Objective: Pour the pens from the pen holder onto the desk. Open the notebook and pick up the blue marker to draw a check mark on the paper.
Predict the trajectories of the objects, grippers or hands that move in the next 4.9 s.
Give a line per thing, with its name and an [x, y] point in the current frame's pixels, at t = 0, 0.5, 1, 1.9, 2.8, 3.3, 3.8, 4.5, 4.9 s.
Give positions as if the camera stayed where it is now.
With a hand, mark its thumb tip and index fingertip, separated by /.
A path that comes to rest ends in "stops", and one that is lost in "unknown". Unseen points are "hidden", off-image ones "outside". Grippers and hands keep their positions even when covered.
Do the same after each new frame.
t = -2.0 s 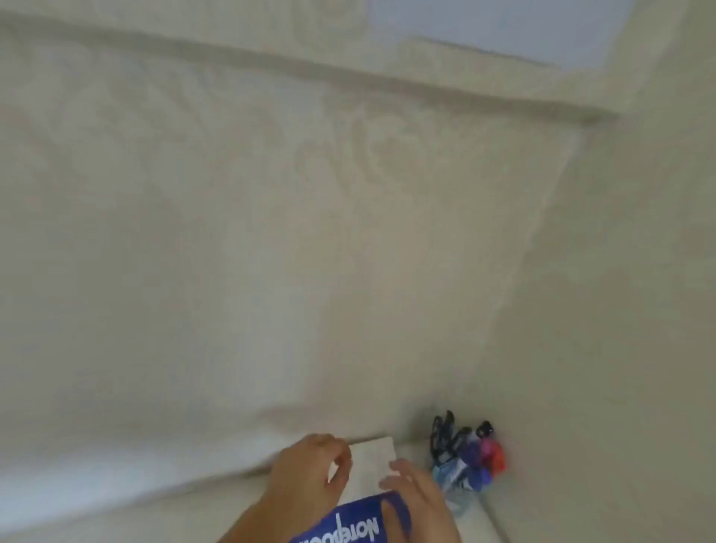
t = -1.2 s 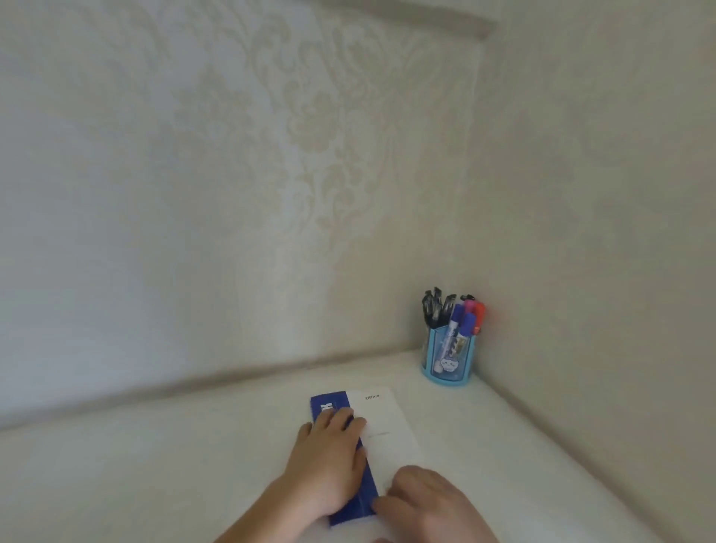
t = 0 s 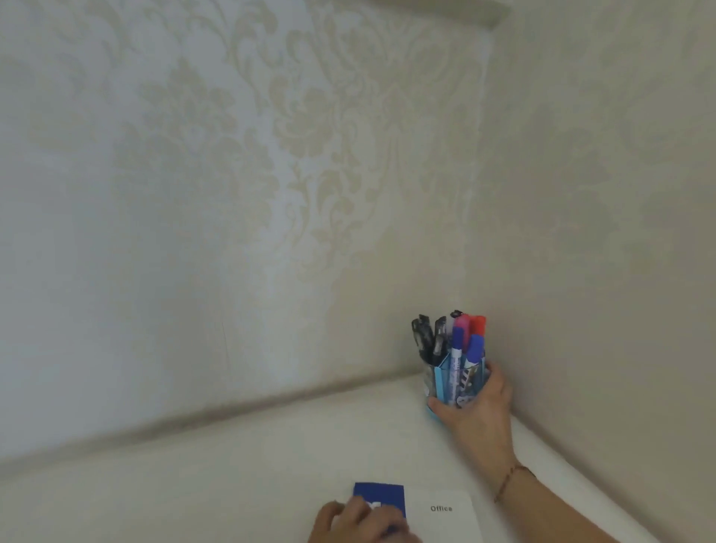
blue and white notebook: [412, 515] [412, 515] [412, 515] [412, 515] [412, 515] [412, 515] [415, 528] outside outside
blue pen holder: [456, 386] [412, 402] [431, 382] [476, 324] [392, 375] [431, 345] [441, 362] [449, 362] [449, 362]
pink highlighter: [462, 325] [362, 368] hidden hidden hidden [344, 422] stops
bunch of black gel pens: [431, 339] [340, 388] [395, 433] [416, 421] [443, 444] stops
left hand: outside [369, 376]/[352, 360] [391, 406]/[375, 374] [412, 451]/[393, 390] [415, 423]/[364, 346] [431, 437]/[406, 362] [449, 479]/[445, 448] [402, 402]/[416, 414] [285, 461]/[296, 433]
right hand: [429, 402]/[479, 363] [408, 450]/[428, 363] [439, 382]/[447, 347] [482, 307]/[502, 289] [447, 341]/[429, 342] [416, 363]/[429, 300] [427, 346]/[432, 324] outside outside

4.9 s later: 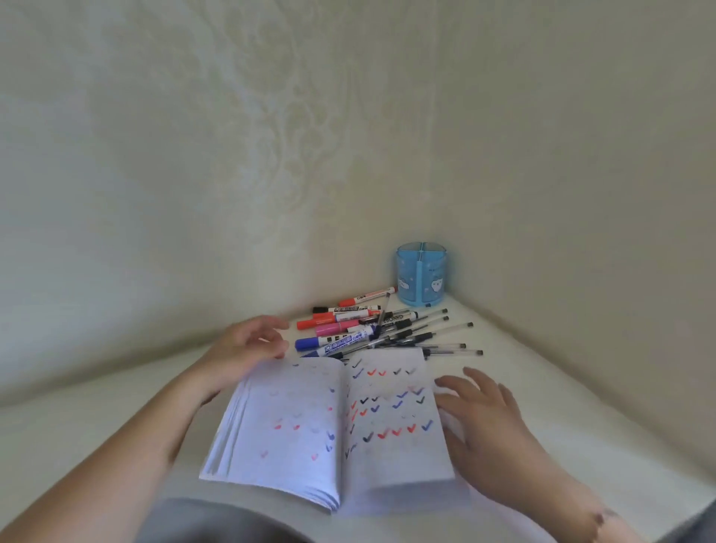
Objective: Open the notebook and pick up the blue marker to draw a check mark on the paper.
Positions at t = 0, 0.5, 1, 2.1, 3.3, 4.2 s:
blue and white notebook: [336, 425] [327, 447] [336, 444] [384, 433] [382, 447] [382, 447]
blue marker with blue print: [341, 345] [341, 345] [341, 345] [360, 315] [440, 366] [444, 368]
left hand: [283, 342]/[291, 329] [325, 401]/[340, 377] [309, 412]/[331, 395] [383, 388]/[362, 382] [430, 375]/[443, 377] [429, 384]/[437, 392]
right hand: [439, 418]/[415, 395] [349, 488]/[346, 439] [407, 453]/[422, 368] [377, 314]/[380, 315] [404, 357]/[438, 367] [411, 360]/[439, 372]

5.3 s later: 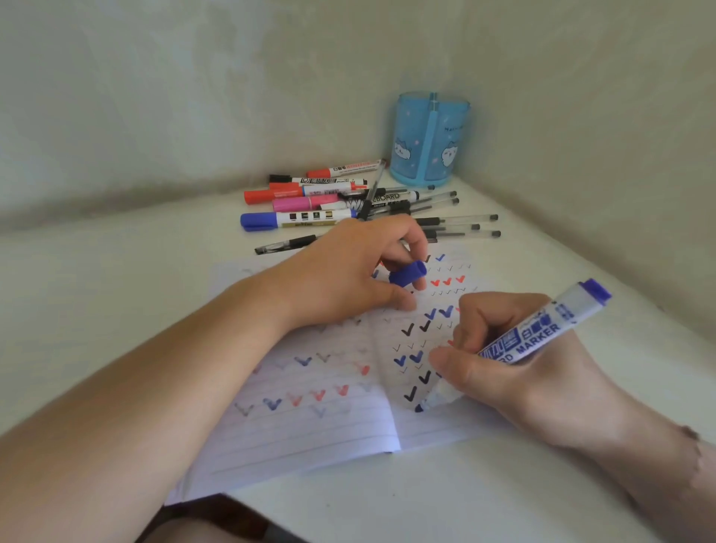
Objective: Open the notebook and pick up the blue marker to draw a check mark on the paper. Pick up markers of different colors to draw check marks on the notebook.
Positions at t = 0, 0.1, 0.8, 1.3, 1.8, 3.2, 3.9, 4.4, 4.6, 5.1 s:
blue marker with blue print: [520, 341] [521, 343] [564, 248] [533, 229] [515, 234] [568, 222] stops
blue marker with gold label: [298, 218] [298, 218] [298, 218] [298, 218] [298, 218] [350, 164] [510, 305] [545, 322] [534, 321] [517, 337]
left hand: [424, 302]/[424, 261] [425, 298]/[429, 262] [431, 262]/[432, 234] [436, 253]/[448, 239] [420, 235]/[439, 243] [326, 171]/[332, 163] [467, 302]/[452, 306] [401, 252]/[411, 263] [364, 256]/[410, 261] [369, 249]/[418, 234]
right hand: [435, 359]/[482, 366] [430, 363]/[486, 368] [548, 231]/[519, 242] [533, 218]/[506, 233] [515, 240]/[475, 229] [497, 224]/[508, 233] [476, 281]/[495, 297] [452, 362]/[474, 362] [447, 350]/[498, 354] [444, 372]/[492, 368]

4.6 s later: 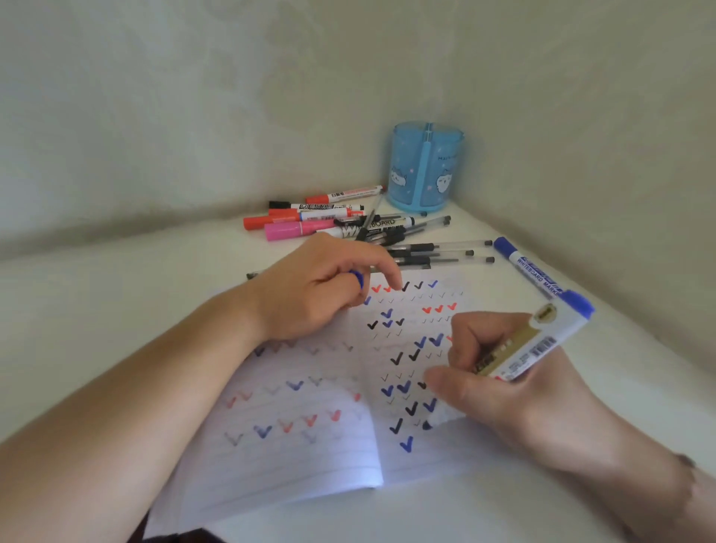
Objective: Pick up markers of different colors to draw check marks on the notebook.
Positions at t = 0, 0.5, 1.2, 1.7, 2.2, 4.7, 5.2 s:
blue marker with gold label: [515, 355] [500, 370] [521, 280] [457, 282] [444, 282] [569, 265] [569, 265]
pink highlighter: [299, 228] [299, 228] [299, 228] [299, 228] [299, 228] [533, 359] [532, 336]
left hand: [353, 285]/[398, 290] [358, 278]/[406, 263] [396, 283]/[417, 254] [408, 280]/[428, 247] [412, 284]/[431, 233] [473, 352]/[452, 357] [468, 321]/[459, 326]
right hand: [428, 384]/[481, 388] [427, 405]/[475, 402] [531, 269]/[491, 256] [481, 279]/[457, 268] [446, 299]/[441, 282] unknown

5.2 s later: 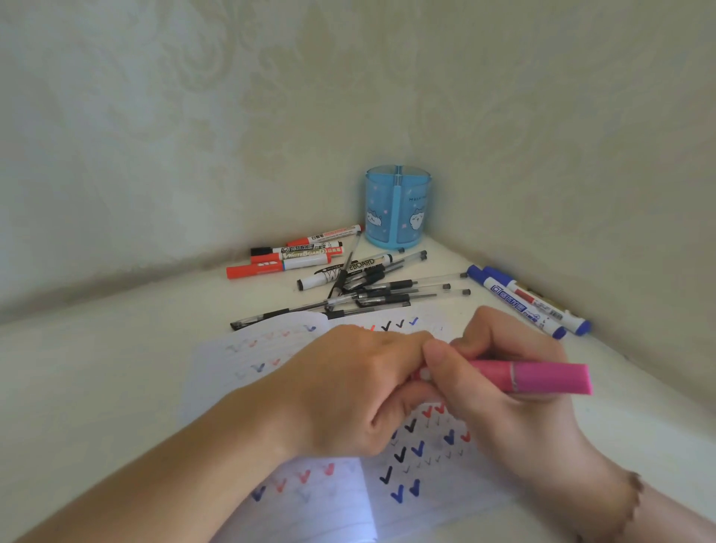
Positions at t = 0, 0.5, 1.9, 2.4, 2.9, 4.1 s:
pink highlighter: [503, 376] [514, 426] [510, 416] [531, 377] [522, 348] [394, 331]
left hand: [443, 366]/[436, 370] [455, 433]/[437, 429] [391, 359]/[412, 331] [402, 357]/[413, 327] [406, 344]/[420, 314] [343, 261]/[335, 311]

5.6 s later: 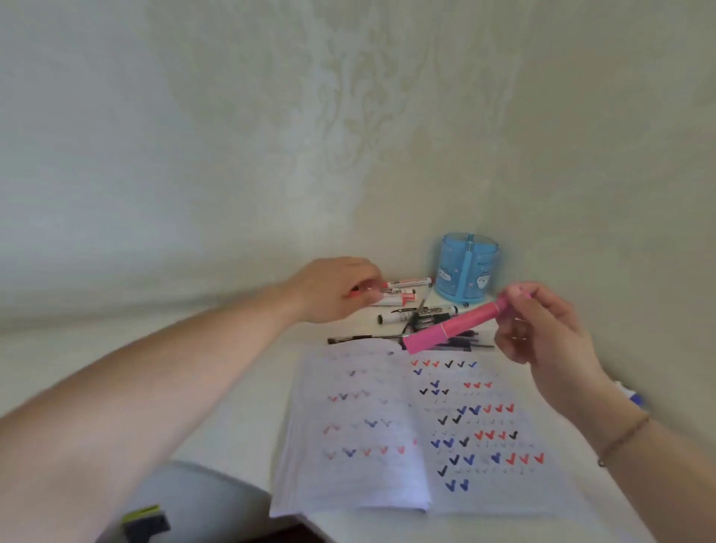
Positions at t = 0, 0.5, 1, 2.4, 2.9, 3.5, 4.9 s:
pink highlighter: [459, 325] [29, 490] outside hidden hidden hidden hidden
white marker with black lettering: [416, 315] [416, 315] [416, 315] [416, 315] [413, 316] [450, 302] [548, 332]
left hand: [382, 293]/[377, 289] outside outside [392, 331]/[389, 335] [366, 329]/[364, 326] [393, 306]/[387, 296] [444, 336]/[462, 323]
right hand: [506, 289]/[502, 303] [118, 371]/[125, 393] outside [488, 342]/[486, 343] [451, 309]/[443, 299] [466, 291]/[467, 291] [510, 307]/[483, 302]

